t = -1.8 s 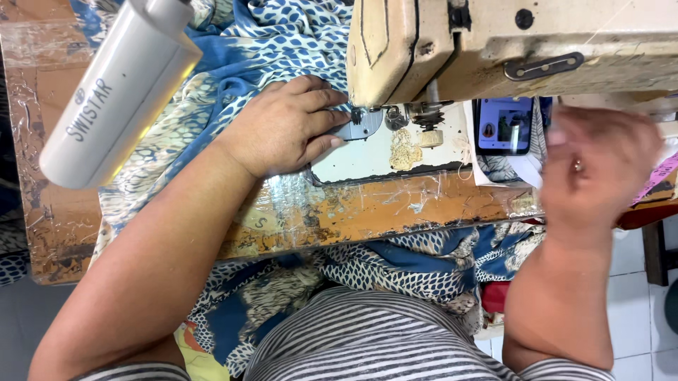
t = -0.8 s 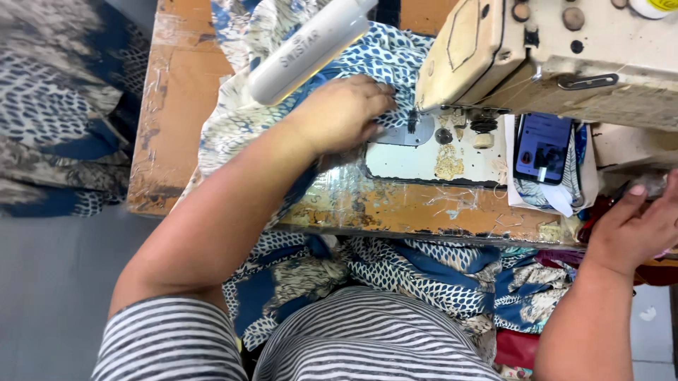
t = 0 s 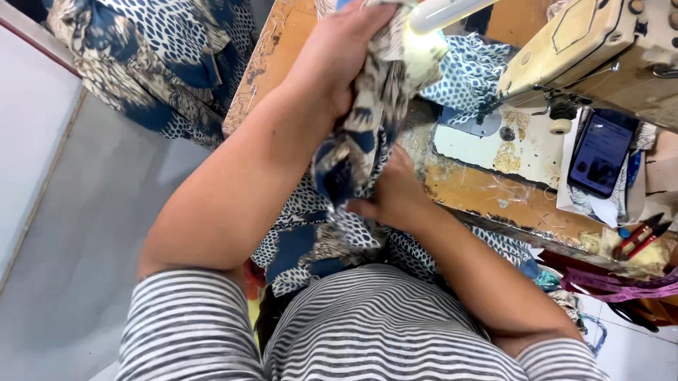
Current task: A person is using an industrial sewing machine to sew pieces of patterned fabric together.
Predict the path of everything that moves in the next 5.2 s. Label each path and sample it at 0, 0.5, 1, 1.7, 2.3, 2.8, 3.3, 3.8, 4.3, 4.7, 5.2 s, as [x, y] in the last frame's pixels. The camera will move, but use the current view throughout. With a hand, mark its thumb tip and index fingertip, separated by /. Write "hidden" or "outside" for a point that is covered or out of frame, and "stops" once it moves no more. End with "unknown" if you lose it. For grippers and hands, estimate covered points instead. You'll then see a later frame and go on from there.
blue and cream patterned garment with tassel cords: [381, 95] [381, 122] [410, 111] [415, 104] [432, 97] [404, 134] [406, 136] [426, 137] [431, 139] [430, 124] [432, 103]
left hand: [389, 5]/[395, 13] [328, 54]/[313, 39] [416, 157]/[422, 144] [404, 116]/[411, 122] [407, 99]/[423, 112] outside/[154, 9] [326, 248]/[371, 204] [337, 123]/[348, 116] [381, 66]/[381, 22] [463, 198]/[460, 193] [490, 156]/[489, 156]
right hand: [356, 196]/[355, 164] [492, 195]/[486, 184] [524, 183]/[525, 167] [552, 179]/[557, 169] [459, 165]/[467, 126] [430, 246]/[437, 245] [502, 286]/[518, 271] [568, 257]/[577, 255] [598, 217]/[583, 204] [635, 242]/[629, 231] [487, 188]/[484, 192]

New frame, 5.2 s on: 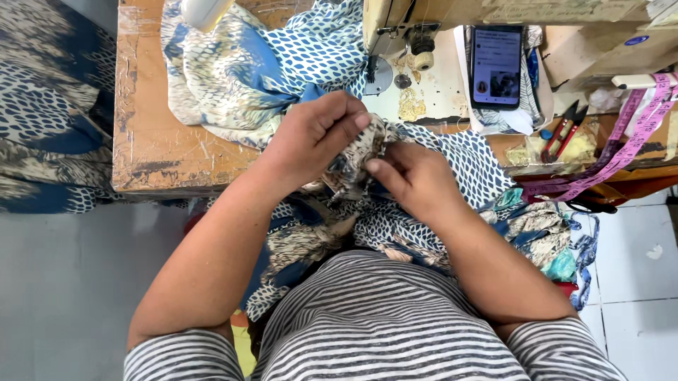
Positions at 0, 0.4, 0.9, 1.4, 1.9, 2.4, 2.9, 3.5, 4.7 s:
blue and cream patterned garment with tassel cords: [291, 90] [301, 108] [265, 80] [313, 103] [304, 105] [298, 105] [275, 115] [263, 120] [252, 79]
left hand: [363, 124]/[365, 123] [299, 124]/[296, 106] [328, 94]/[310, 120] [303, 79]/[272, 111] [306, 78]/[278, 108] [290, 75]/[266, 107] [249, 76]/[241, 93] [167, 92]/[173, 78] [317, 125]/[302, 107]
right hand: [385, 152]/[390, 154] [568, 149]/[552, 132] [344, 184]/[329, 155] [369, 169]/[377, 167] [332, 156]/[341, 136] [329, 165]/[327, 154] [513, 266]/[498, 242] [319, 161]/[313, 143] [343, 190]/[344, 143]

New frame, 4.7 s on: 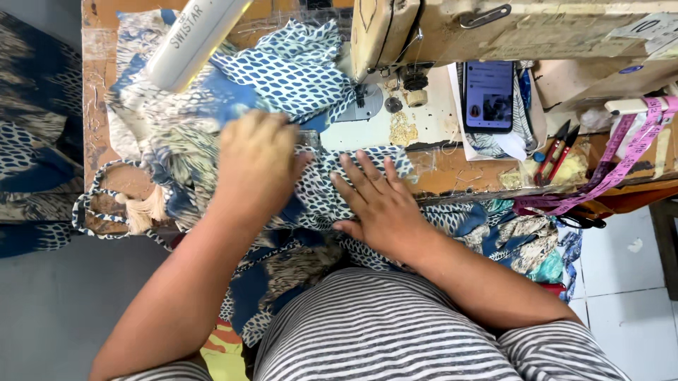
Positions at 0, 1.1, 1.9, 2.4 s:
blue and cream patterned garment with tassel cords: [233, 111] [237, 128] [245, 121] [263, 136]
left hand: [304, 154]/[288, 136] [319, 166]/[323, 150] [314, 174]/[309, 139] [377, 145]/[359, 110]
right hand: [334, 223]/[333, 173] [377, 249]/[366, 224] [387, 238]/[373, 221] [446, 239]/[438, 227]

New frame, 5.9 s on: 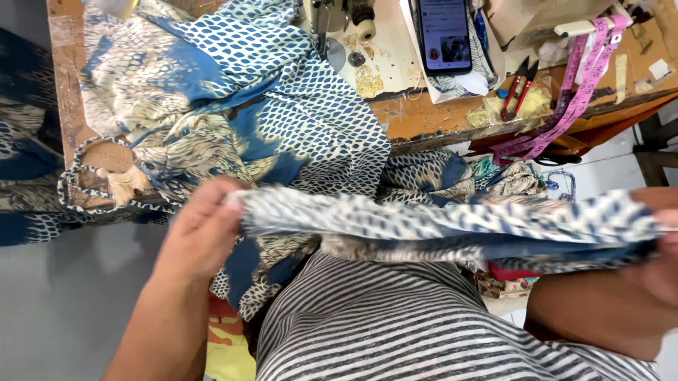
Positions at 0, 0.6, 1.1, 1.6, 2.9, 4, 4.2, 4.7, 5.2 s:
blue and cream patterned garment with tassel cords: [228, 111] [228, 111] [228, 111] [228, 111] [228, 111] [194, 89] stops
blue and cream patterned fabric panel: [434, 228] [315, 154] [286, 169] [340, 150] [313, 147] [298, 131] [302, 131] [313, 144] [310, 147]
left hand: [239, 211]/[250, 211] [287, 120]/[286, 114] [249, 151]/[268, 138] [341, 105]/[346, 87] [310, 81]/[308, 75] [294, 58]/[290, 44] [307, 65]/[304, 53] [323, 81]/[319, 68] [320, 88]/[319, 68]
right hand: [652, 212]/[636, 206] [339, 183]/[338, 128] [330, 189]/[344, 199] [352, 169]/[356, 189] [359, 179]/[363, 181] [330, 109]/[327, 83] [336, 112]/[328, 84] [326, 118]/[329, 83] [324, 114]/[327, 81]

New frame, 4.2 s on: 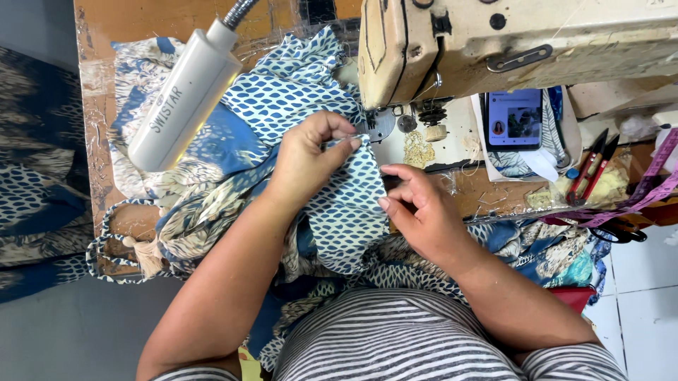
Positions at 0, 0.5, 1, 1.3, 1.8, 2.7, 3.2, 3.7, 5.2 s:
blue and cream patterned garment with tassel cords: [233, 153] [238, 148] [234, 149] [238, 145] [238, 145] [237, 147] [236, 143] [235, 133] [229, 140]
blue and cream patterned fabric panel: [344, 217] [355, 230] [350, 229] [353, 223] [353, 224] [353, 222] [358, 226] [344, 198] [315, 201]
left hand: [355, 141]/[353, 128] [370, 154]/[368, 142] [367, 163]/[366, 138] [366, 159]/[367, 133] [373, 169]/[368, 131] [376, 173]/[371, 131] [377, 201]/[373, 169] [382, 205]/[378, 201] [373, 236]/[370, 224]
right hand: [384, 199]/[378, 170] [372, 205]/[378, 161] [369, 195]/[374, 152] [369, 190]/[373, 147] [410, 176]/[412, 136] [631, 130]/[624, 122] [459, 204]/[461, 164] [385, 238]/[386, 214] [382, 253]/[379, 221]

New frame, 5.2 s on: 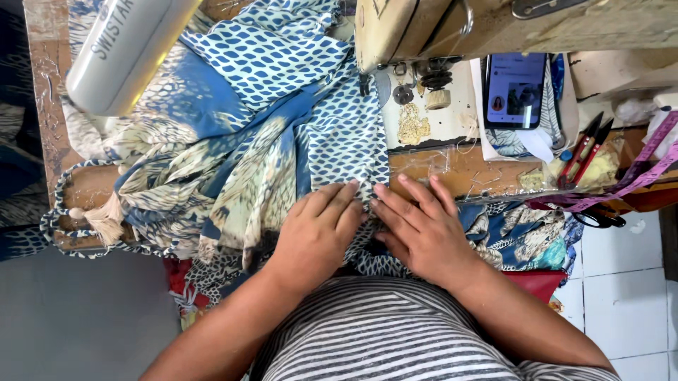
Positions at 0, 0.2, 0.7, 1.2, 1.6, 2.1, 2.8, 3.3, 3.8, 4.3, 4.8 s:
blue and cream patterned garment with tassel cords: [207, 101] [213, 105] [210, 96] [202, 98] [210, 98] [214, 94] [223, 92] [228, 98] [198, 115] [239, 158] [239, 158]
blue and cream patterned fabric panel: [302, 175] [301, 175] [301, 171] [292, 164] [298, 169] [298, 164] [323, 206] [322, 205] [313, 180] [218, 272] [247, 156]
left hand: [363, 214]/[360, 201] [367, 202]/[364, 196] [384, 213]/[377, 190] [347, 194]/[345, 188] [365, 198]/[364, 196] [364, 226]/[362, 193] [368, 188]/[364, 145] [371, 168]/[363, 128] [324, 233]/[322, 197] outside [273, 206]/[246, 164]
right hand: [371, 233]/[370, 199] [374, 231]/[372, 204] [396, 220]/[390, 215] [377, 187]/[368, 181] [394, 182]/[380, 158] [374, 203]/[370, 173] [383, 146]/[372, 122] [378, 131]/[369, 107] [413, 225]/[409, 211] [398, 372]/[379, 340] [355, 242]/[350, 216]

